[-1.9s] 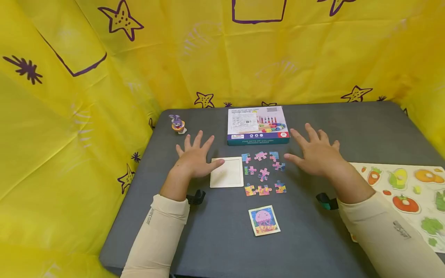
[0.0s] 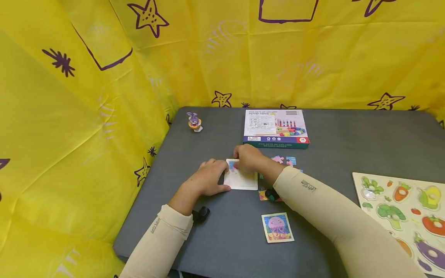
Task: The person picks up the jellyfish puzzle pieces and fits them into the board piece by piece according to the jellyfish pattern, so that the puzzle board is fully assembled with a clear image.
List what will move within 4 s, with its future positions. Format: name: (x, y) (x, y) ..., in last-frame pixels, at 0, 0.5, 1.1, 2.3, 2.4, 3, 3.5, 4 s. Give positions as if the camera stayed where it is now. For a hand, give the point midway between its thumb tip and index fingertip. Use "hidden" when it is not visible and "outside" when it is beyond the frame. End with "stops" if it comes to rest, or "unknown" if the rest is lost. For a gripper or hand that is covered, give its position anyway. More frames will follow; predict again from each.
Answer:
pink jellyfish head puzzle piece: hidden hidden (275, 160) (239, 165) stops
left hand: (226, 182) (231, 176) (231, 174) (233, 174) stops
right hand: (233, 164) (243, 156) (275, 161) (240, 165) (240, 165) (264, 158) (291, 162) (288, 158)

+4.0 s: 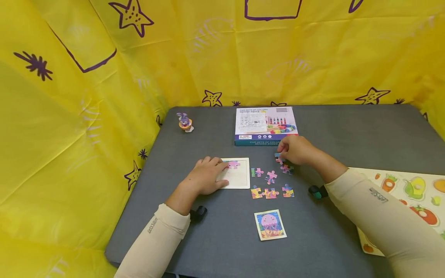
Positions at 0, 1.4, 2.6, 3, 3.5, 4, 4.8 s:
blue corner puzzle piece: (279, 156) (243, 164) stops
green and pink edge puzzle piece: (257, 172) (257, 172) (257, 168) (235, 170) (225, 171) stops
left hand: (227, 174) (235, 175) (218, 178) (217, 177) (217, 177) (218, 170) (220, 167)
right hand: (279, 156) (241, 161) (257, 168) (235, 169) (224, 173) (224, 173) (237, 165)

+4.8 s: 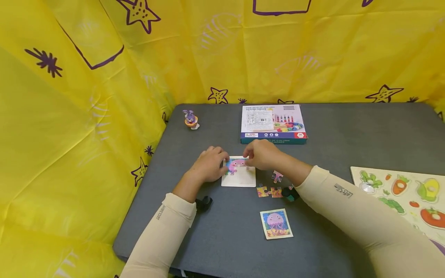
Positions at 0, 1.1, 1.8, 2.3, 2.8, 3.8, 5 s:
pink tentacle center puzzle piece: (277, 177) (276, 173) (241, 168) stops
pink and blue edge puzzle piece: hidden hidden hidden hidden hidden (293, 167) (251, 169)
left hand: (226, 165) (233, 167) (231, 166) (233, 166) (233, 167) (241, 170) (240, 170)
right hand: (243, 163) (275, 173) (241, 164) (238, 164) (239, 162) (290, 166) (252, 169)

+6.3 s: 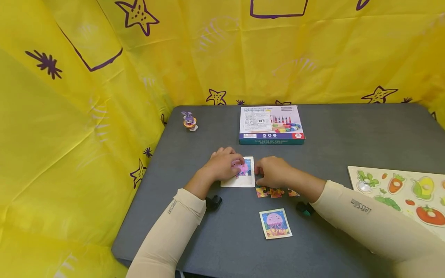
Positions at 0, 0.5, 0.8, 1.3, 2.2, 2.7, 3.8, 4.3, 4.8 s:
yellow and orange corner puzzle piece: (261, 192) (261, 192) (260, 191) (244, 183) (229, 179) (229, 179) (230, 180) (230, 180) hidden
orange and pink edge puzzle piece: (276, 193) (276, 193) (276, 193) (276, 193) (276, 193) (276, 193) (275, 193) (262, 181) (236, 179)
left hand: (240, 167) (240, 168) (233, 175) (224, 180) (224, 178) (224, 178) (225, 178) (229, 179) (229, 180)
right hand: (255, 182) (260, 194) (259, 193) (242, 181) (227, 175) (230, 173) (275, 195) (259, 182) (237, 180)

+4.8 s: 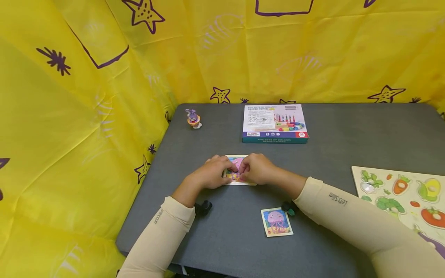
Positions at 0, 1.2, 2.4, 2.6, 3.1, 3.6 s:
blue and yellow corner puzzle piece: (296, 192) (296, 192) (283, 182) (264, 177) (248, 177) (249, 178)
left hand: (232, 178) (242, 175) (245, 177) stops
right hand: (239, 178) (252, 172) (282, 181) (264, 176) (248, 174) (248, 174)

